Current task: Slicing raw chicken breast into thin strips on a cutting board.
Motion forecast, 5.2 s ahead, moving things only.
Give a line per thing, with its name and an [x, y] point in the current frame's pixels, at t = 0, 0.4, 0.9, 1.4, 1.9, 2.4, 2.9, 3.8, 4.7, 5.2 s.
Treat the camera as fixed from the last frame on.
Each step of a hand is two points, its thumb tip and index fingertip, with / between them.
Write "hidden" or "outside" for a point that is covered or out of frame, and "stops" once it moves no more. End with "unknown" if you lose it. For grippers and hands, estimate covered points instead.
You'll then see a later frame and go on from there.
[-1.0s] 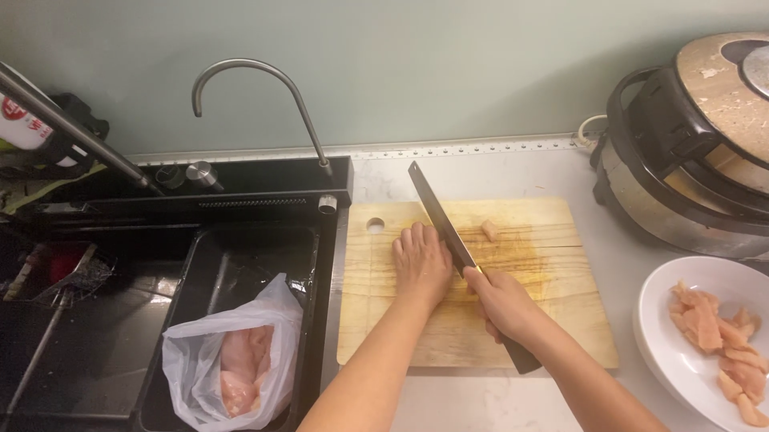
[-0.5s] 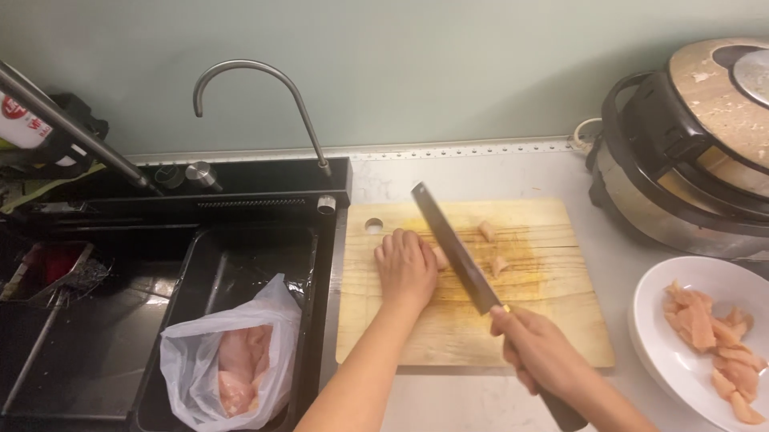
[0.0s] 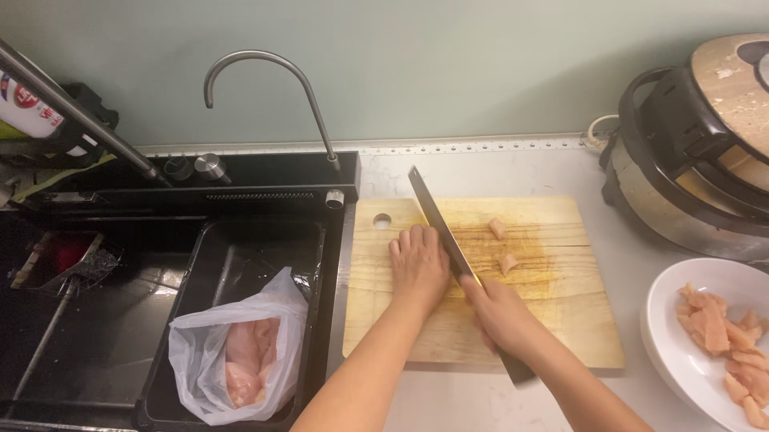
cleaver knife with black handle: [464, 269] [557, 263] [531, 299] [549, 333] [539, 349] [571, 313] [590, 305] [537, 348] [576, 314] [602, 304]
raw chicken strip: [444, 253] [441, 253] [440, 257] [432, 265] [431, 264] hidden hidden hidden hidden hidden
left hand: [440, 249]/[434, 244] [446, 262]/[433, 244] [442, 276]/[428, 235] [408, 276]/[393, 243] [406, 271]/[405, 242] [548, 283]/[548, 251] [519, 274]/[513, 248] [432, 271]/[402, 235] [503, 276]/[508, 245] [516, 271]/[532, 239]
right hand: [469, 283]/[471, 310] [570, 274]/[555, 298] [549, 337]/[548, 353] [553, 380]/[571, 413] [555, 392]/[568, 426] [578, 331]/[571, 372] [599, 321]/[583, 362] [557, 380]/[573, 399] [579, 335]/[576, 379] [608, 322]/[592, 365]

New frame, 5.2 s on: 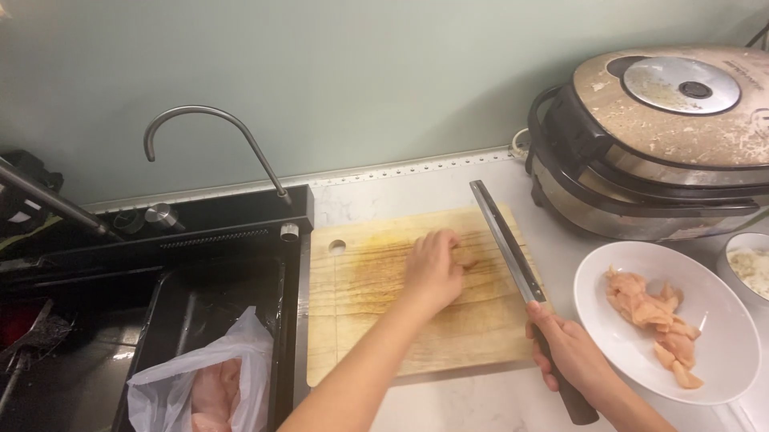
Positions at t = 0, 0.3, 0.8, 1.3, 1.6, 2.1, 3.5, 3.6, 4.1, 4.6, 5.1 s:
cleaver knife with black handle: [529, 288] [521, 289] [480, 329] [493, 322] [516, 296] [511, 245] [498, 332] [499, 330] [517, 297] [529, 285] [518, 290]
small raw chicken chunk: [450, 237] [450, 237] [450, 237] [450, 237] [450, 237] [450, 237] [450, 237] [450, 237] [450, 235] [450, 232] [423, 250]
left hand: [453, 270]/[463, 240] [440, 273]/[447, 241] [375, 281]/[368, 247] [393, 281]/[386, 251] [424, 276]/[424, 256] [589, 280]/[610, 265] [371, 270]/[372, 255] [375, 272]/[375, 256] [456, 265]/[467, 244] [459, 237]/[448, 214] [415, 263]/[410, 236]
right hand: [534, 302]/[528, 343] [525, 305]/[525, 345] [496, 357]/[513, 371] [509, 356]/[520, 396] [523, 317]/[525, 359] [550, 306]/[541, 348] [509, 367]/[536, 405] [514, 359]/[530, 397] [521, 314]/[522, 357] [536, 303]/[531, 344] [526, 314]/[527, 355]

